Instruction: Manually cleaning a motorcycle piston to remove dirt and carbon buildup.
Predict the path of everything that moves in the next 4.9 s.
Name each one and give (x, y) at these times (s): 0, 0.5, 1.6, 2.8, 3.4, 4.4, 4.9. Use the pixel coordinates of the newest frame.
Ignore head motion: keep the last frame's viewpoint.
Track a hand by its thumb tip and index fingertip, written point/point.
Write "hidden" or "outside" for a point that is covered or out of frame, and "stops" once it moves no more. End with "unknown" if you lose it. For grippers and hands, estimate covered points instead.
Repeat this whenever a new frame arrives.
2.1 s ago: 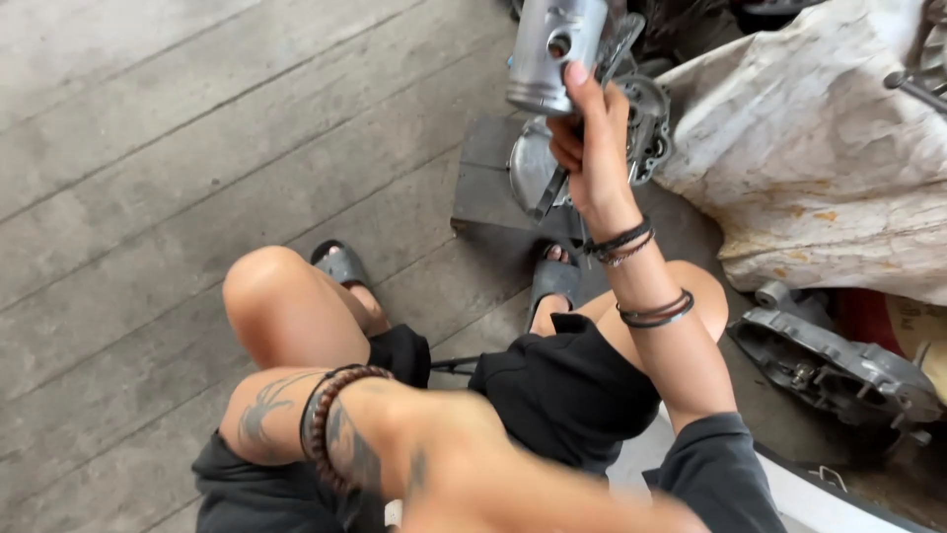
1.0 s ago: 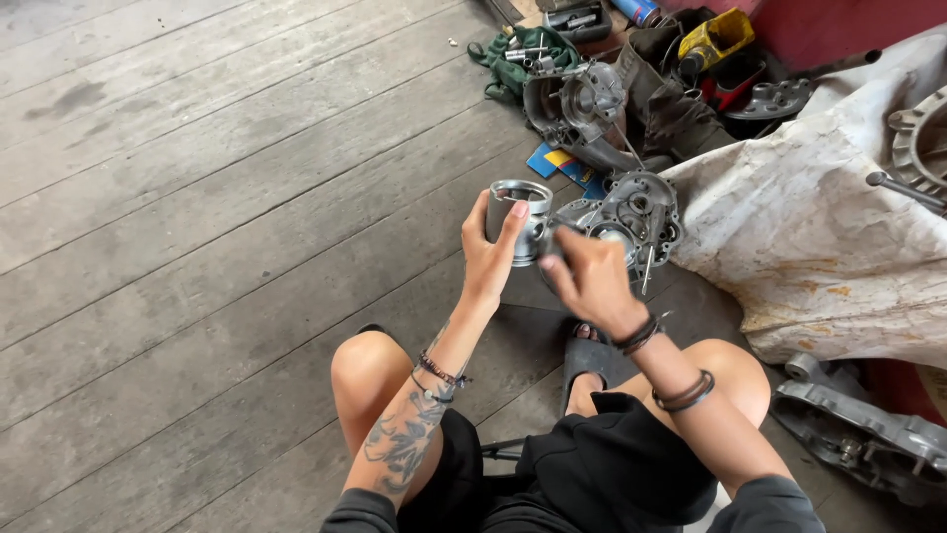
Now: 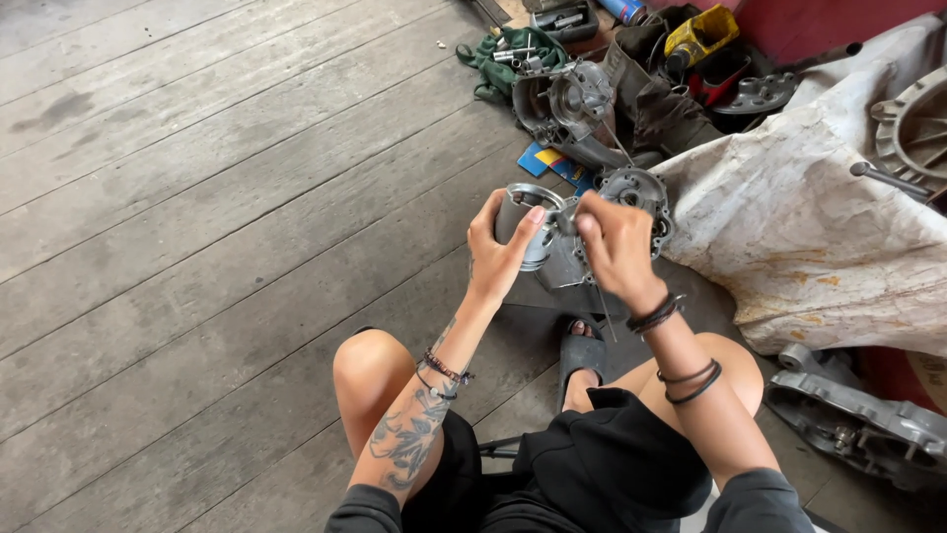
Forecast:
silver motorcycle piston: (530, 227) (530, 225) (519, 223) (509, 227) (507, 213) stops
folded dark gray sandpaper: (570, 218) (589, 217) (551, 256) (555, 254) (555, 237) (546, 258) (553, 234)
left hand: (548, 207)/(533, 201) (547, 204)/(537, 203) (531, 197)/(523, 198) (515, 198)/(520, 199) (535, 213)/(516, 188) (530, 217)/(511, 189) (526, 213)/(510, 188)
right hand: (581, 218)/(584, 232) (578, 218)/(601, 216) (547, 250)/(567, 254) (543, 257)/(562, 253) (538, 254)/(560, 241) (532, 270)/(556, 241) (536, 258)/(563, 233)

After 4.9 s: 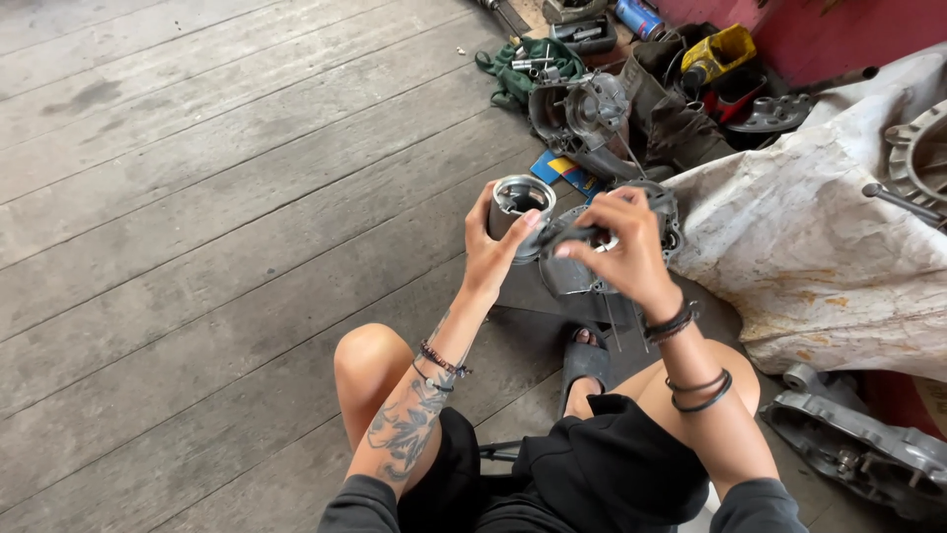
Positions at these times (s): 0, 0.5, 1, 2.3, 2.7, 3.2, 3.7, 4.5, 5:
folded dark gray sandpaper: (567, 235) (575, 232) (562, 256) (597, 219) (579, 237) (589, 225) (576, 238) (578, 227) (556, 256)
right hand: (549, 258)/(577, 235) (555, 254)/(583, 230) (547, 269)/(574, 240) (575, 235)/(599, 223) (561, 252)/(589, 234) (566, 244)/(591, 227) (560, 251)/(586, 232) (562, 244)/(589, 230) (540, 272)/(567, 246)

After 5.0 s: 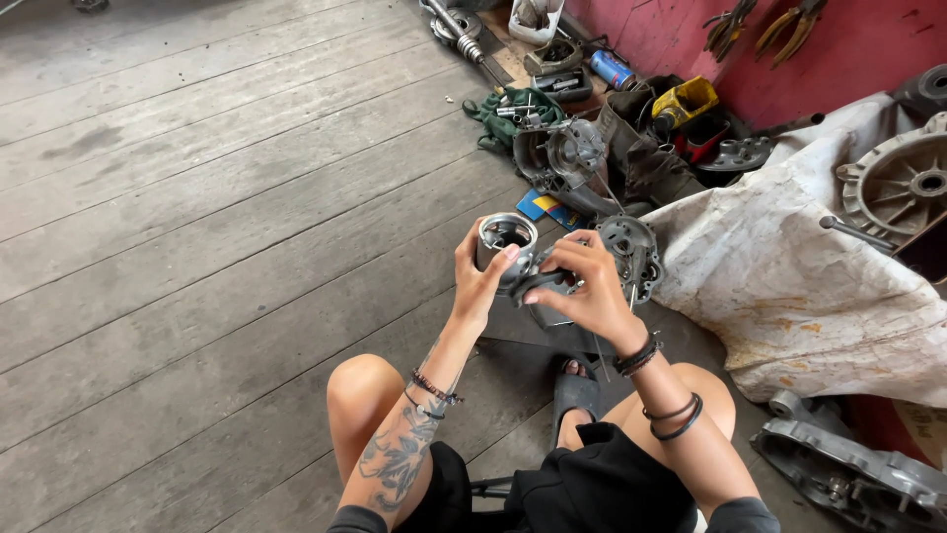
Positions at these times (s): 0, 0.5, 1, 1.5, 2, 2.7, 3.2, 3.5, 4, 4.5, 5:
silver motorcycle piston: (506, 249) (506, 248) (499, 247) (498, 245) (497, 245) (480, 238) (482, 238) (479, 239) (478, 243) (490, 243) (479, 239)
folded dark gray sandpaper: (537, 283) (549, 262) (535, 284) (549, 263) (538, 270) (535, 264) (527, 274) (531, 267) (527, 271) (529, 277) (529, 269)
left hand: (520, 246)/(511, 228) (526, 246)/(514, 222) (520, 243)/(505, 222) (519, 245)/(504, 225) (518, 240)/(502, 224) (495, 233)/(474, 209) (502, 235)/(475, 207) (501, 235)/(474, 209) (498, 233)/(486, 213) (511, 242)/(496, 215) (505, 239)/(484, 210)
right hand: (523, 298)/(547, 273) (533, 285)/(560, 265) (519, 293)/(546, 273) (528, 281)/(555, 265) (521, 279)/(545, 270) (530, 263)/(530, 256) (514, 280)/(522, 268) (518, 273)/(525, 263) (521, 272)/(528, 261) (522, 281)/(525, 273) (512, 279)/(535, 278)

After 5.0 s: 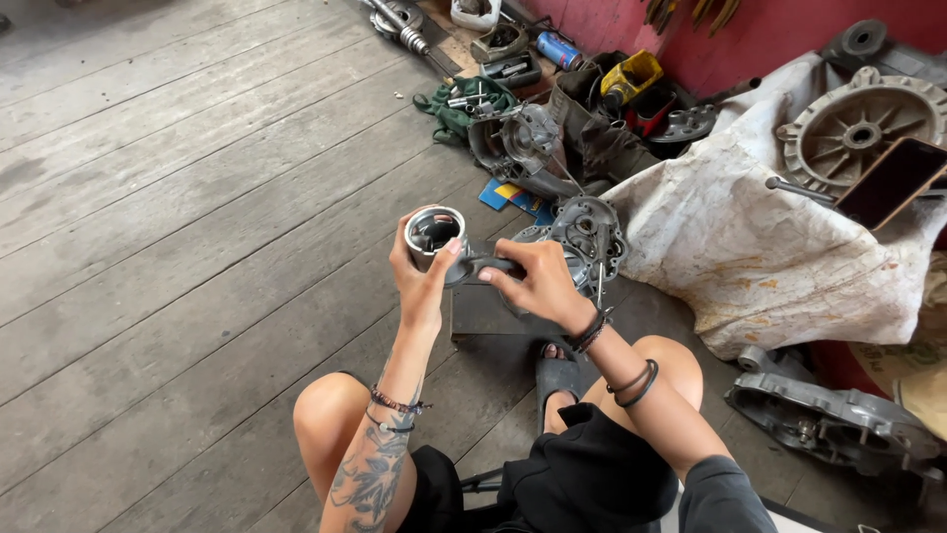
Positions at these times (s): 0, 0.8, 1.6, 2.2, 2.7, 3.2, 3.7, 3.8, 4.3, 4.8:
folded dark gray sandpaper: (493, 266) (480, 290) (489, 275) (482, 289) (491, 270) (486, 278) (492, 267) (495, 262) (479, 284) (491, 270)
right hand: (477, 279)/(499, 275) (470, 300)/(497, 288) (482, 285)/(510, 278) (474, 297)/(503, 287) (481, 281)/(508, 275) (474, 287)/(504, 283) (480, 275)/(508, 276) (482, 274)/(509, 274) (472, 292)/(501, 287) (476, 282)/(504, 279)

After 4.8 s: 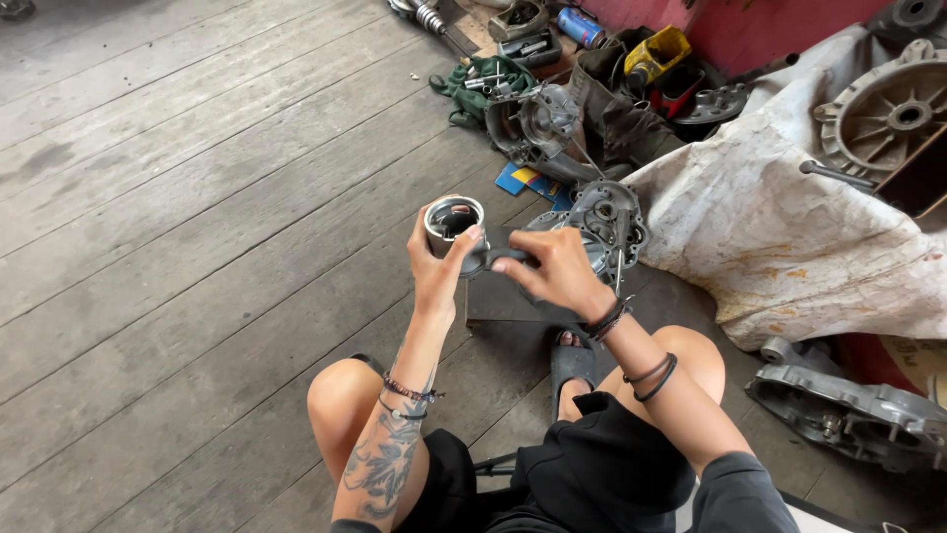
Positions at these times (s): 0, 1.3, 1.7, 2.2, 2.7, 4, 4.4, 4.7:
folded dark gray sandpaper: (506, 258) (507, 241) (505, 239) (505, 236) (510, 220) (497, 247) (504, 221) (505, 220)
right hand: (491, 270)/(520, 267) (509, 246)/(529, 257) (505, 241)/(519, 266) (508, 233)/(513, 255) (509, 230)/(519, 249) (499, 246)/(514, 261) (504, 232)/(515, 251) (506, 230)/(516, 250)

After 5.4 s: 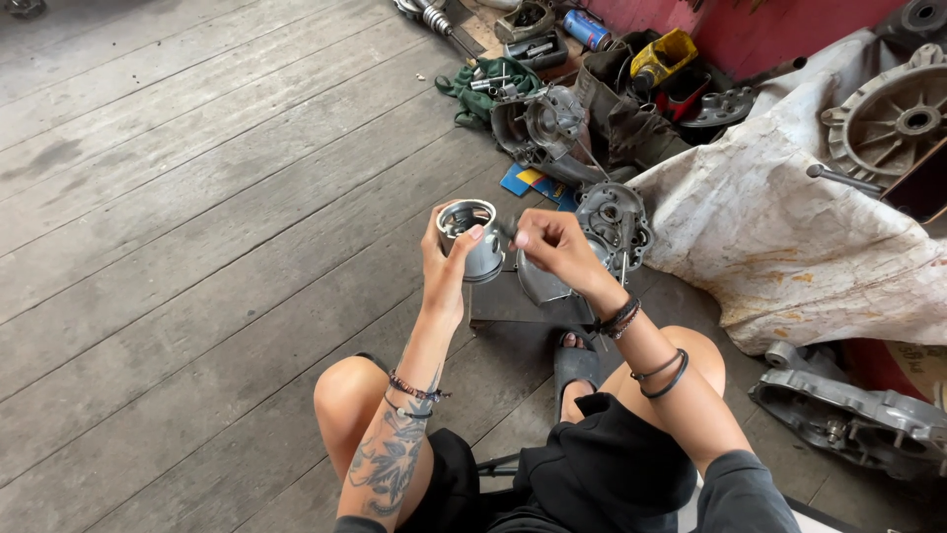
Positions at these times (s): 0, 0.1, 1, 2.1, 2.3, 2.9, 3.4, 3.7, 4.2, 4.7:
folded dark gray sandpaper: (511, 228) (501, 250) (497, 246) (495, 246) (494, 250) (492, 253) (496, 234) (495, 246) (493, 252) (490, 262)
right hand: (507, 238)/(520, 256) (503, 246)/(518, 261) (502, 244)/(517, 259) (499, 249)/(515, 264) (498, 256)/(515, 268) (495, 260)/(508, 265) (500, 247)/(512, 254) (500, 254)/(513, 259) (497, 263)/(511, 265) (494, 267)/(511, 270)

